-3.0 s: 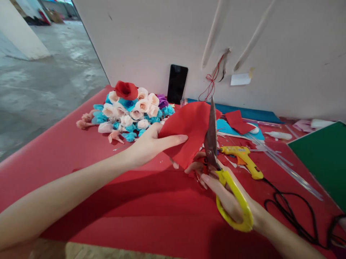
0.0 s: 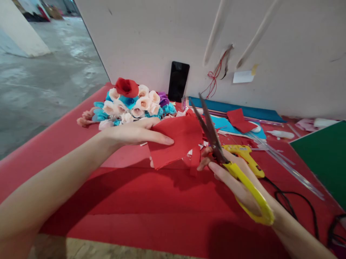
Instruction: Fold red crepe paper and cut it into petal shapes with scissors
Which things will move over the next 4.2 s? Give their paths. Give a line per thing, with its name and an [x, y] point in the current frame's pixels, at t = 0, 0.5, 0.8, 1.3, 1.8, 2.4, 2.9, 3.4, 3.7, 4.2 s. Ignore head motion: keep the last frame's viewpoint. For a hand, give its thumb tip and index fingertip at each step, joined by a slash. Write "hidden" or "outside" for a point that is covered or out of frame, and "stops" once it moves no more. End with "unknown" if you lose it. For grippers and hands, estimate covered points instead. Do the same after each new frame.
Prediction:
red crepe paper petal stack: [177, 137] [196, 163] [205, 150] [202, 150] [202, 152] [201, 150] [190, 124] [185, 116] [189, 123] [189, 125]
yellow-handled scissors: [220, 155] [255, 139] [286, 143] [275, 143] [278, 143] [279, 144] [252, 136] [225, 155] stops
left hand: [171, 141]/[169, 140] [192, 166]/[180, 173] [204, 155]/[203, 161] [205, 158]/[205, 167] [195, 148]/[174, 159] [204, 154]/[198, 160] [186, 125]/[183, 124] [182, 117]/[176, 121] [185, 125]/[183, 124] [187, 128]/[184, 127]
right hand: [209, 162]/[205, 161] [219, 156]/[226, 147] [233, 151]/[244, 140] [228, 152]/[241, 141] [227, 153]/[240, 141] [228, 153]/[242, 141] [223, 157]/[223, 136] [214, 161]/[207, 151] stops

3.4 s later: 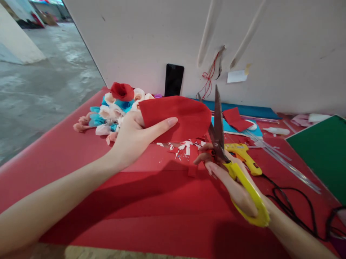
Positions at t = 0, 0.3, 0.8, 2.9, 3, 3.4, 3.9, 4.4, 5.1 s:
red crepe paper petal stack: [178, 118] [183, 124] [183, 126] [177, 122] [178, 123] [177, 121] [178, 124] [178, 125] [175, 122]
left hand: [175, 119]/[170, 123] [179, 126]/[177, 125] [181, 129]/[179, 128] [173, 125]/[164, 130] [174, 126]/[167, 125] [173, 124]/[169, 124] [174, 126]/[167, 122] [177, 129]/[171, 132] [171, 124]/[167, 118]
right hand: [210, 161]/[203, 151] [210, 158]/[202, 152] [209, 159]/[202, 152] [207, 162]/[200, 156] [207, 160]/[199, 155] [206, 159]/[199, 158] [206, 159]/[200, 160] [207, 161]/[201, 161] [208, 161]/[212, 174]

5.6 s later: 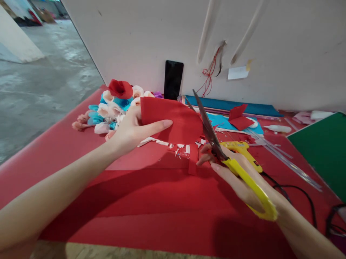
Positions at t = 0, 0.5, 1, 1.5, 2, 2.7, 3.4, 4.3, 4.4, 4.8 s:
red crepe paper petal stack: [174, 120] [175, 123] [175, 123] [175, 124] [191, 145] [191, 148] [191, 144] [187, 148] stops
yellow-handled scissors: [218, 151] [218, 154] [218, 155] [220, 153] [235, 134] [243, 129] [242, 137] [233, 156] stops
left hand: [170, 121]/[165, 120] [172, 123]/[166, 128] [173, 124]/[164, 126] [173, 124]/[167, 125] [191, 146]/[188, 149] [194, 153]/[187, 157] [190, 145]/[184, 148] [185, 149]/[175, 154] [184, 149]/[176, 152] [184, 149]/[177, 150]
right hand: [213, 163]/[202, 158] [211, 160]/[202, 164] [211, 161]/[207, 170] [209, 159]/[211, 169] [206, 156]/[216, 142] [215, 147]/[221, 139] [228, 151]/[219, 141] [228, 168]/[217, 155] stops

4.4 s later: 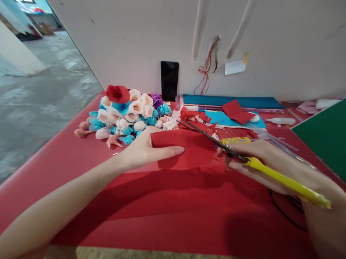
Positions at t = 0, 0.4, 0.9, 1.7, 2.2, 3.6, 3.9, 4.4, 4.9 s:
red crepe paper petal stack: [185, 148] [184, 148] [185, 149] [185, 148] [197, 153] [179, 129] [181, 131] stops
yellow-handled scissors: [232, 153] [235, 153] [233, 153] [235, 136] [231, 134] [220, 154] stops
left hand: [182, 149]/[175, 153] [182, 149]/[175, 151] [182, 151]/[177, 151] [182, 149]/[176, 150] [194, 158]/[185, 167] [178, 134]/[169, 150] [182, 136]/[167, 154] [185, 138]/[172, 157] [180, 138]/[174, 150]
right hand: [228, 166]/[216, 151] [230, 165]/[217, 152] [228, 166]/[215, 152] [226, 149]/[221, 150] [209, 158]/[209, 141] [206, 160]/[207, 160] [205, 161]/[209, 163] [204, 161]/[206, 162] [204, 162]/[205, 158]

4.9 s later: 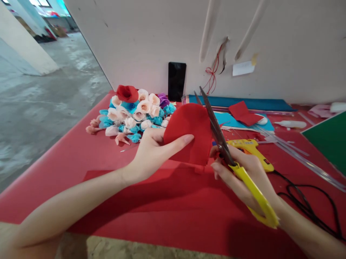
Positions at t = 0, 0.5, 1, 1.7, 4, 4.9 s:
red crepe paper petal stack: [189, 131] [185, 130] [186, 132] [189, 137] [201, 182] [204, 161]
yellow-handled scissors: [227, 155] [230, 142] [225, 153] [225, 153] [233, 135] [246, 136]
left hand: [188, 137]/[182, 149] [187, 135]/[167, 149] [187, 136]/[168, 149] [191, 142]/[168, 155] [190, 163]/[200, 160] [208, 168]/[205, 180]
right hand: [210, 161]/[211, 159] [217, 149]/[214, 154] [222, 167]/[211, 163] [218, 159]/[211, 158] [212, 161]/[218, 163] [218, 152]/[223, 145]

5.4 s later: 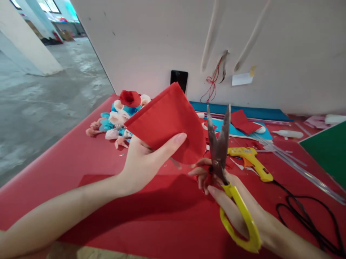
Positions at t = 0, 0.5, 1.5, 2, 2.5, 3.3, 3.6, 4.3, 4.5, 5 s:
red crepe paper petal stack: [169, 122] [173, 126] [177, 130] [174, 124] [181, 132] [182, 134] [183, 135] [185, 139] [186, 141] [187, 142]
left hand: [183, 135]/[181, 144] [186, 138]/[182, 150] [188, 142]/[186, 147] [186, 135]/[182, 146] [190, 142]/[186, 154] [191, 144]/[187, 152] [192, 145]/[188, 154] [195, 147]/[191, 156] [195, 149]/[192, 156] [197, 151]/[194, 159]

